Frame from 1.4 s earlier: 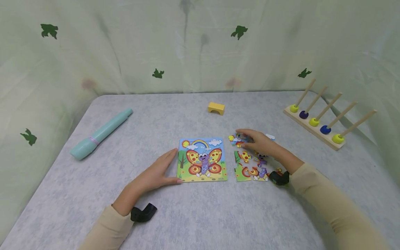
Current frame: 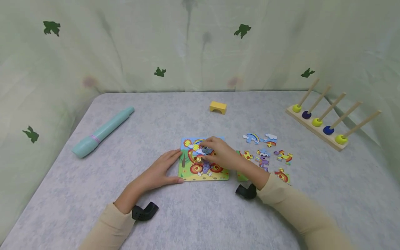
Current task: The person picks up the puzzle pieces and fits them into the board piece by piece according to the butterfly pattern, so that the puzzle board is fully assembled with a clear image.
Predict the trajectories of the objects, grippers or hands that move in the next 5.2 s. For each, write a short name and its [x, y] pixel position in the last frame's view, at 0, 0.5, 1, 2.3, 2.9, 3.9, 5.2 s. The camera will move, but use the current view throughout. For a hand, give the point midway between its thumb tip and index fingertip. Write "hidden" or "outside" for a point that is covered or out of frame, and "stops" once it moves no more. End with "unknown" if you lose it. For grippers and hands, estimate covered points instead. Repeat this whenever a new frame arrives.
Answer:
sun corner puzzle piece: [199, 151] [192, 148] [190, 145] stops
rainbow puzzle piece: [251, 138] [251, 138] [251, 138] [251, 138] [250, 138] [207, 142] [200, 145]
left hand: [177, 165] [179, 164] [181, 162] [181, 162] [181, 161] [184, 161] [189, 158]
right hand: [195, 151] [188, 149] [185, 146] [246, 131] [248, 138] [206, 142] [198, 146]

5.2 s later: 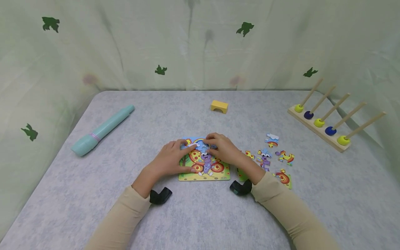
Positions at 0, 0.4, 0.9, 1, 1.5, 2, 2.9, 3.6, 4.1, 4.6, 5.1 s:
cloud corner puzzle piece: [273, 140] [273, 140] [273, 140] [273, 140] [273, 140] [273, 140] [272, 140] [246, 135] [218, 144] stops
right hand: [199, 145] [199, 145] [198, 146] [198, 147] [229, 131] [263, 130] [263, 141] [237, 137] [211, 146] [209, 148] [207, 149]

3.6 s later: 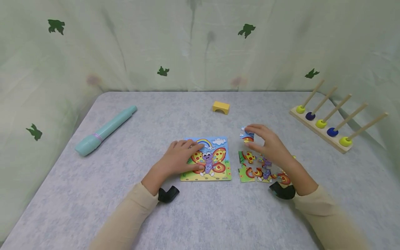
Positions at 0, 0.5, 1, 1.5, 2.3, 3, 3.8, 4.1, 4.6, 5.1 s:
cloud corner puzzle piece: [248, 135] [220, 144] stops
tree and wing puzzle piece: [248, 157] [248, 157] [248, 157] [248, 157] [248, 157] [248, 157] [247, 157] [245, 153] [212, 150] [191, 157]
left hand: [198, 156] [200, 155] [201, 155] [201, 155] [184, 162] unknown
right hand: [239, 137] [212, 147] [211, 148] [208, 149] [213, 141] [240, 149] [241, 157] [239, 154] [208, 152] [189, 158]

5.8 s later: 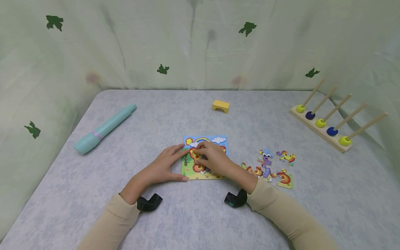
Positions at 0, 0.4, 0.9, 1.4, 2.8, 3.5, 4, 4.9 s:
butterfly face puzzle piece: [266, 156] [266, 156] [266, 156] [266, 156] [260, 152] [212, 157] [208, 157] [207, 157]
right hand: [188, 157] [189, 156] [224, 145] [255, 150] [250, 153] [203, 157] [197, 158] [197, 157]

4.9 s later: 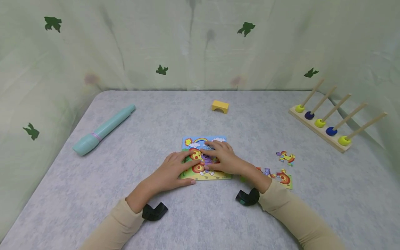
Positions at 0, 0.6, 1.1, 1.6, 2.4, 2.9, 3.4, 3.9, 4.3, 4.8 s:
yellow wing puzzle piece: [286, 157] [286, 157] [286, 157] [286, 157] [286, 157] [287, 159] [273, 150] [227, 153] [218, 156] [218, 155]
right hand: [197, 157] [229, 141] [277, 148] [279, 152] [277, 156] [277, 157] [263, 149] [218, 154] [208, 157] [207, 156]

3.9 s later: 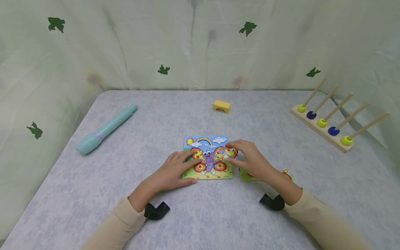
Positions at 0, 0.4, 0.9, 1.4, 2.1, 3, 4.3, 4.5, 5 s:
yellow wing puzzle piece: [229, 153] [220, 156] [220, 155] [219, 156] [220, 156] [221, 152] stops
grass and red wing puzzle piece: [246, 176] [246, 176] [246, 176] [246, 176] [246, 176] [246, 176] [241, 166] [226, 165] [199, 166]
left hand: [194, 170] [196, 171] [204, 165] [204, 164] [183, 164] stops
right hand: [220, 153] [209, 156] [209, 156] [210, 156] [211, 157] [242, 159] [235, 166] [222, 162] [193, 164]

